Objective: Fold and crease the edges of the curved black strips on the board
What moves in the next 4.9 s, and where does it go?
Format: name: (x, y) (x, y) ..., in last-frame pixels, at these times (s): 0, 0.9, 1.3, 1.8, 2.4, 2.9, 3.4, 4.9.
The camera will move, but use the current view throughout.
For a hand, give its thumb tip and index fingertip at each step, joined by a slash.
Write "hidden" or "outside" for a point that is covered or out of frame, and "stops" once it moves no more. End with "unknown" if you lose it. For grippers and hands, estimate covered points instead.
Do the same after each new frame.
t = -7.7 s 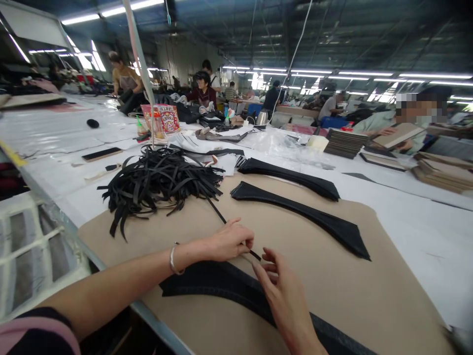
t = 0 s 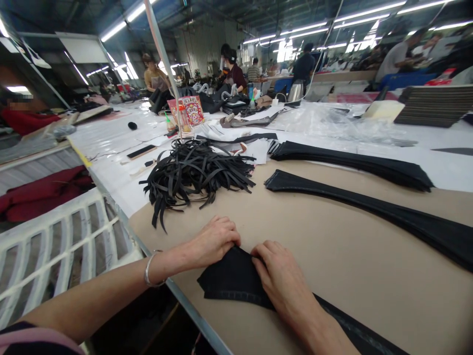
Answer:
curved black fabric panel: (307, 308) (313, 309) (315, 312) (324, 316) (330, 323) (318, 314) (319, 315) (356, 343)
left hand: (234, 242)/(238, 249) (237, 251)/(238, 252) (225, 248)/(234, 245) (237, 261)/(252, 259) (241, 266)/(259, 263) (246, 271)/(270, 271) (266, 285)/(287, 282) (310, 314)/(342, 316)
right hand: (256, 257)/(251, 260) (261, 268)/(251, 264) (260, 269)/(251, 269) (262, 270)/(255, 264) (291, 288)/(282, 284) (308, 300)/(297, 294) (310, 308)/(300, 295) (385, 348)/(376, 351)

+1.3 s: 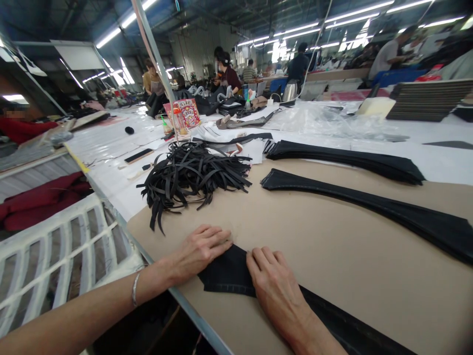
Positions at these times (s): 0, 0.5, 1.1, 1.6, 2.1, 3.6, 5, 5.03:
curved black fabric panel: (310, 306) (320, 309) (326, 315) (314, 307) (314, 309) (350, 334) outside outside
left hand: (222, 247)/(231, 244) (234, 260)/(248, 257) (238, 265)/(256, 260) (244, 269)/(267, 268) (263, 282)/(284, 278) (306, 308)/(337, 308) (359, 344)/(394, 347) (360, 345)/(395, 349)
right hand: (257, 266)/(248, 267) (259, 268)/(251, 262) (287, 283)/(278, 281) (304, 295)/(293, 290) (307, 303)/(296, 290) (378, 337)/(370, 341) outside outside

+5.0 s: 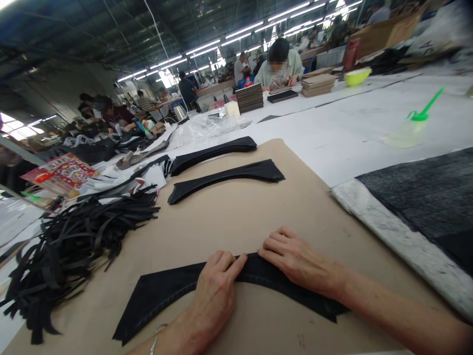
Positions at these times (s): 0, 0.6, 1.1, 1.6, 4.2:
curved black fabric panel: (240, 268) (233, 270) (231, 272) (229, 272) (207, 202)
left hand: (230, 271)/(247, 256) (238, 269)/(263, 252) (236, 270)/(265, 252) (235, 271)/(267, 253) (151, 223)/(154, 211)
right hand: (268, 258)/(263, 259) (289, 256)/(281, 259) (305, 255)/(290, 252) (333, 249)/(311, 247) (280, 183)/(278, 182)

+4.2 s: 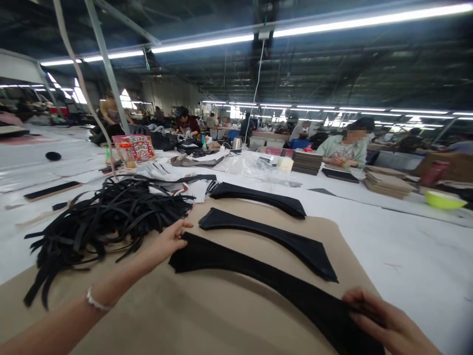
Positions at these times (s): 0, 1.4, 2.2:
curved black fabric panel: (262, 273) (263, 230) (255, 228)
left hand: (186, 245)/(192, 231) (257, 233)/(255, 221) (341, 318)/(348, 301)
right hand: (348, 298)/(339, 290) (298, 243)/(300, 237) unknown

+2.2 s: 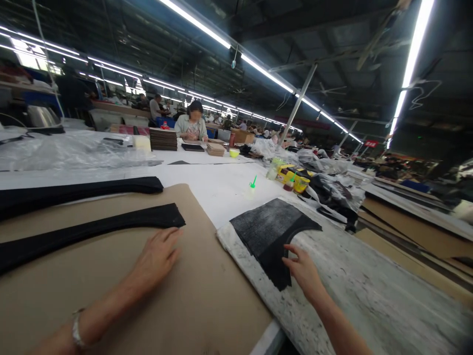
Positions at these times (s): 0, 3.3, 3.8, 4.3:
thin black strip: hidden outside outside (18, 349)
left hand: (176, 246)/(182, 232) outside unknown

